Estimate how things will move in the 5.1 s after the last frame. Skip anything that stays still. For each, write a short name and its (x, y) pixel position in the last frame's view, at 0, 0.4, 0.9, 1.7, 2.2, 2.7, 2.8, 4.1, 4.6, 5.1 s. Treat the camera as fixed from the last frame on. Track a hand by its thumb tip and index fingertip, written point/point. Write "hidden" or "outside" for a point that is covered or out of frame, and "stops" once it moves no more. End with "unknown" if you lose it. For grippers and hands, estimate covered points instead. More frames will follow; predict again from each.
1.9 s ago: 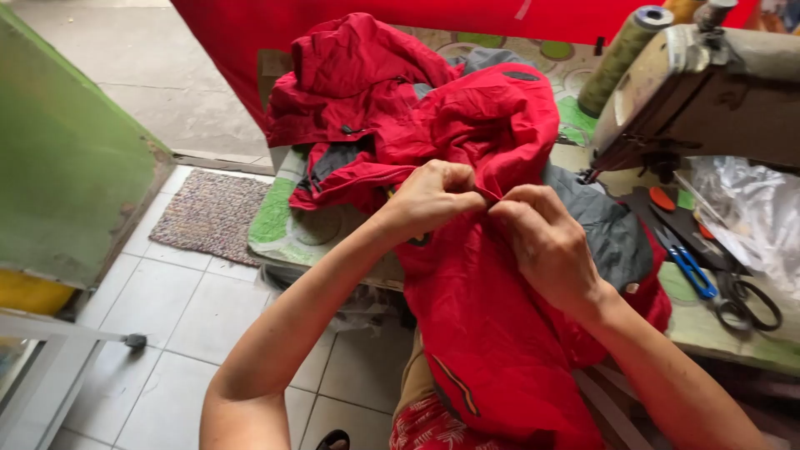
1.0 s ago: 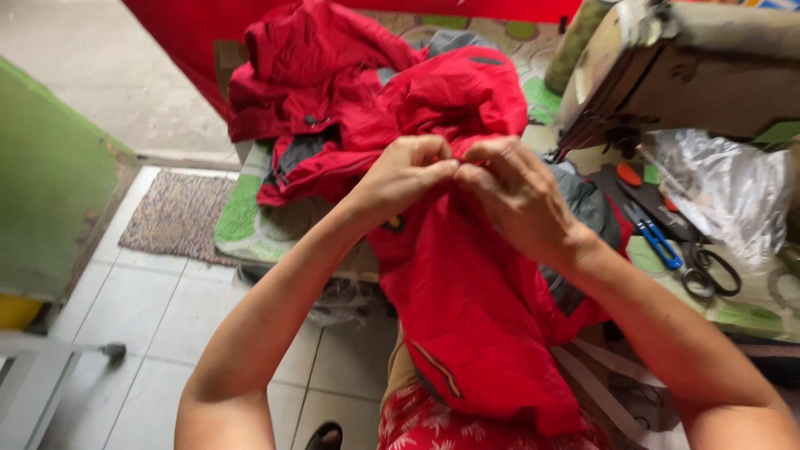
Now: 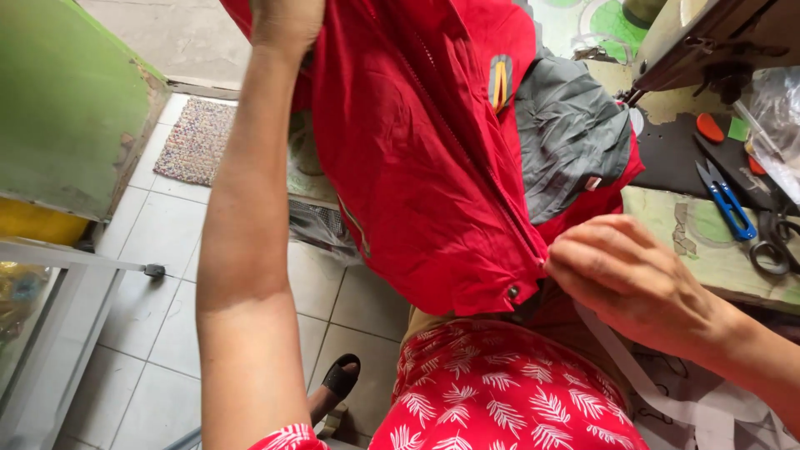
red and grey jacket: (456, 125) (462, 139) (443, 142) (446, 150) (446, 155) (449, 154) (451, 153) (446, 159) (445, 164) (449, 158)
left hand: (388, 13)/(394, 6) (409, 107)/(411, 64) (483, 277)/(485, 273) (488, 263)/(475, 261) (494, 253)/(477, 264) (502, 245)/(496, 242) (501, 245)/(493, 244) (471, 262)/(481, 264) (472, 281)/(474, 275) (456, 284)/(476, 284)
right hand: (559, 273)/(552, 261) (542, 237)/(541, 230) (500, 258)/(499, 252) (498, 269)/(496, 270) (498, 265)/(494, 265) (503, 249)/(501, 255) (502, 250)/(499, 256) (497, 251)/(497, 255) (509, 246)/(513, 245) (517, 200)/(523, 201)

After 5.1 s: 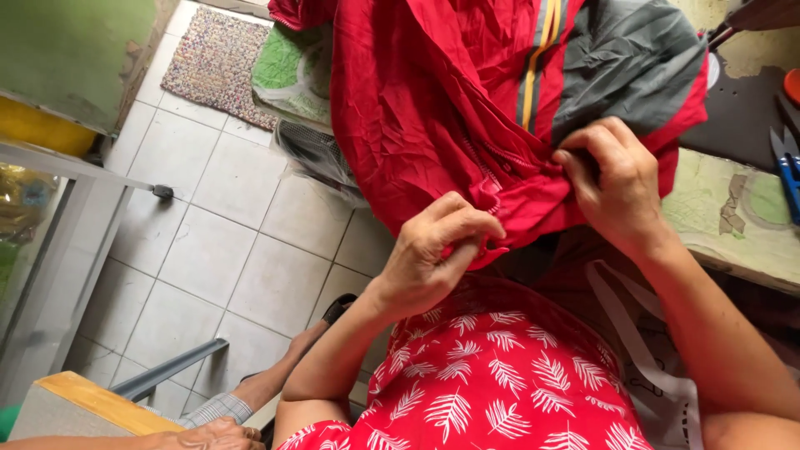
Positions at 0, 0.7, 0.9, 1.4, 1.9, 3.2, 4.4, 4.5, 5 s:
red and grey jacket: (490, 87) outside outside outside outside (513, 53) (510, 54) (513, 52) (523, 57)
left hand: (479, 234)/(501, 237) (616, 101)/(619, 72) (699, 36)/(702, 26) (574, 121)/(592, 61) (582, 150)/(588, 124) (588, 166)/(589, 153) (573, 176)/(573, 151) (577, 183)/(580, 166) (525, 250)/(521, 262)
right hand: (558, 150)/(565, 151) (659, 82)/(648, 70) (498, 241)/(524, 236) outside (779, 162)/(774, 120) (603, 181)/(607, 187) (624, 167)/(623, 172) (635, 175)/(634, 177) (624, 271)/(614, 240)

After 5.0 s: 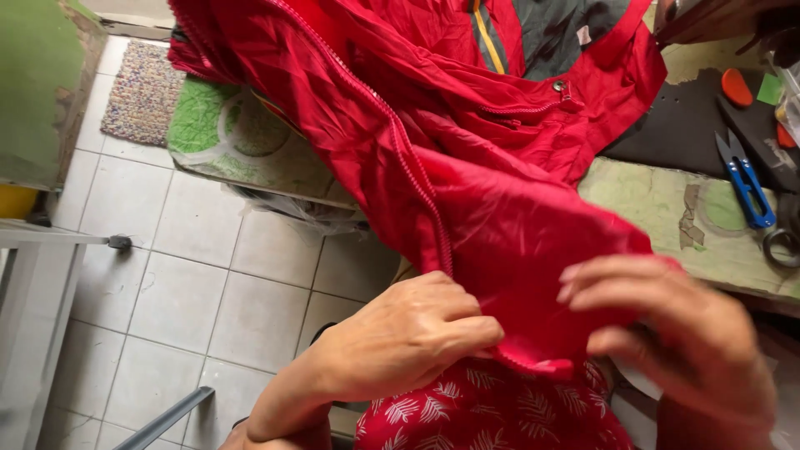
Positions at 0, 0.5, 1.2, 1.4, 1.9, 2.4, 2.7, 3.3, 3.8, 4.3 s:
red and grey jacket: (450, 112) (431, 138) (406, 95) (402, 98) (386, 116) (405, 125) (403, 121) (407, 109) (415, 103) (418, 116)
left hand: (482, 328)/(479, 342) (366, 349)/(356, 340) (234, 115)/(156, 49) (93, 148)/outside (291, 145)/(231, 90) (393, 251)/(374, 234) (264, 68)/(226, 41) outside outside (380, 115)/(370, 109)
right hand: (591, 344)/(575, 307) (510, 58)/(483, 22) (468, 39)/(432, 6) outside (432, 71)/(347, 22) (525, 131)/(505, 124) (468, 98)/(461, 83) (434, 8)/outside outside outside

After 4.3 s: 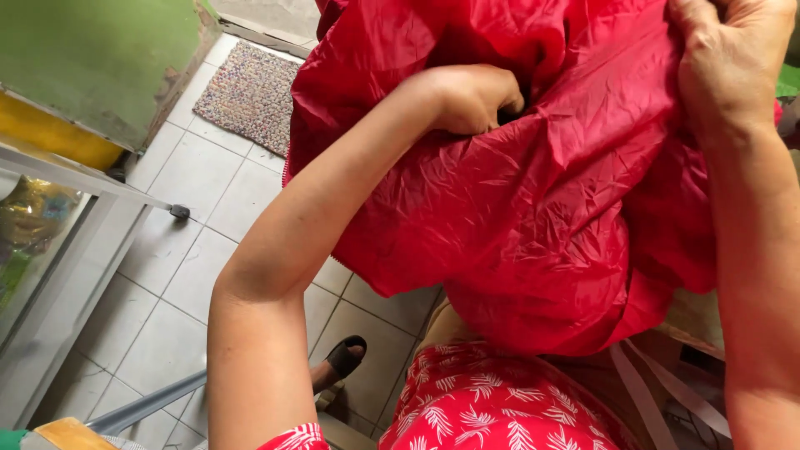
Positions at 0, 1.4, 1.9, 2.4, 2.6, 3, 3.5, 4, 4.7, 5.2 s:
red and grey jacket: (531, 156) (536, 142) (527, 139) (563, 149) (558, 157) (546, 160) (533, 173) (545, 173) (550, 158) (553, 162)
left hand: (502, 148)/(494, 141) (526, 11)/outside outside (545, 52)/(527, 32) (516, 70)/(502, 60) (483, 77)/(485, 73) (521, 97)/(530, 78) (558, 105)/(550, 97) (567, 96)/(545, 93) (556, 131)/(562, 132)

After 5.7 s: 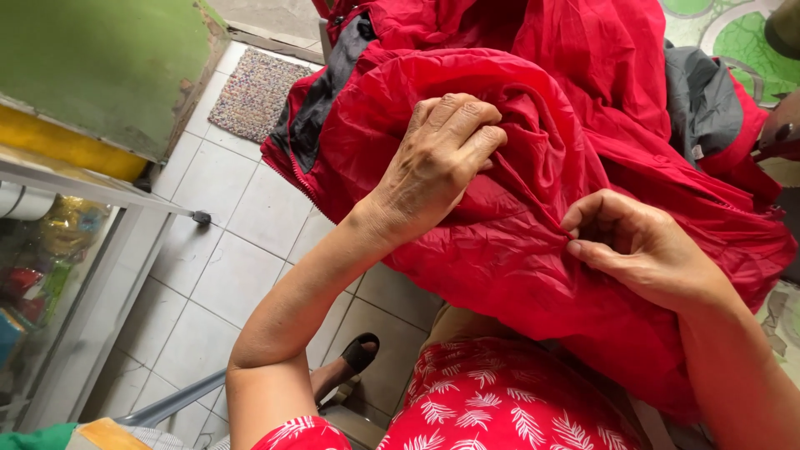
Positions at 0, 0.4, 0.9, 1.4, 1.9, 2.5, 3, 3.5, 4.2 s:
red and grey jacket: (538, 188) (538, 182) (529, 188) (532, 187) (548, 195) (540, 181) (539, 170) (530, 170) (531, 173)
left hand: (488, 152)/(500, 137) (491, 164)/(483, 173) (528, 284)/(530, 275) (516, 240)/(525, 226) (524, 182)/(525, 174) (521, 35)/(550, 27) outside outside (554, 147)/(539, 158)
right hand: (570, 246)/(566, 230) (570, 245)/(565, 232) (562, 195)/(571, 158) (538, 119)/(538, 112) (582, 39)/(603, 37) (643, 63)/(659, 13) (648, 268)/(614, 235) (632, 258)/(623, 235) (634, 249)/(646, 216)

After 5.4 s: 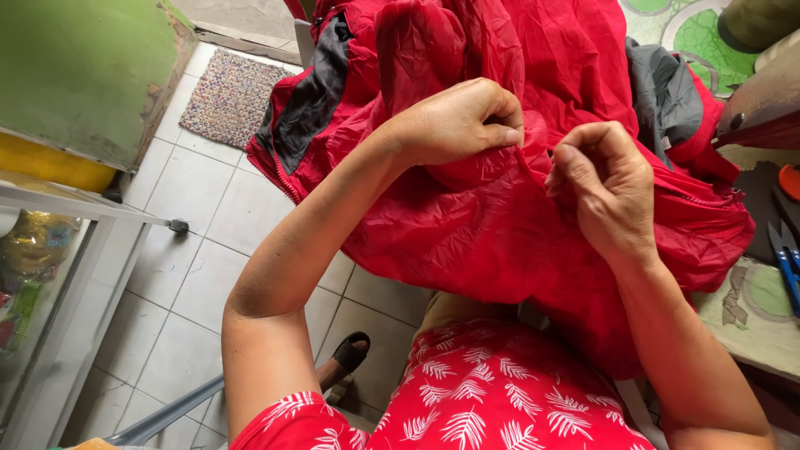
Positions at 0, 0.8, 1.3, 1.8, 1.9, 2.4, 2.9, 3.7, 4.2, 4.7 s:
red and grey jacket: (506, 169) (505, 171) (511, 166) (513, 162) (514, 163) (514, 163) (515, 160) (519, 155) stops
left hand: (516, 139)/(509, 151) (507, 145)/(517, 148) (524, 152)/(516, 154) (492, 129)/(499, 139) (484, 151)/(495, 143) (481, 138)/(483, 146) (496, 146)/(488, 147) (499, 159)/(475, 153) (488, 163)/(472, 166) (473, 138)/(466, 140)
right hand: (561, 147)/(566, 151) (523, 165)/(528, 162) (538, 159)/(548, 156) (556, 207)/(556, 200) (562, 196)/(555, 189) (515, 160)/(522, 152) (521, 157)/(531, 157) (511, 171)/(508, 167) (526, 157)/(519, 159) (512, 341)/(517, 341)

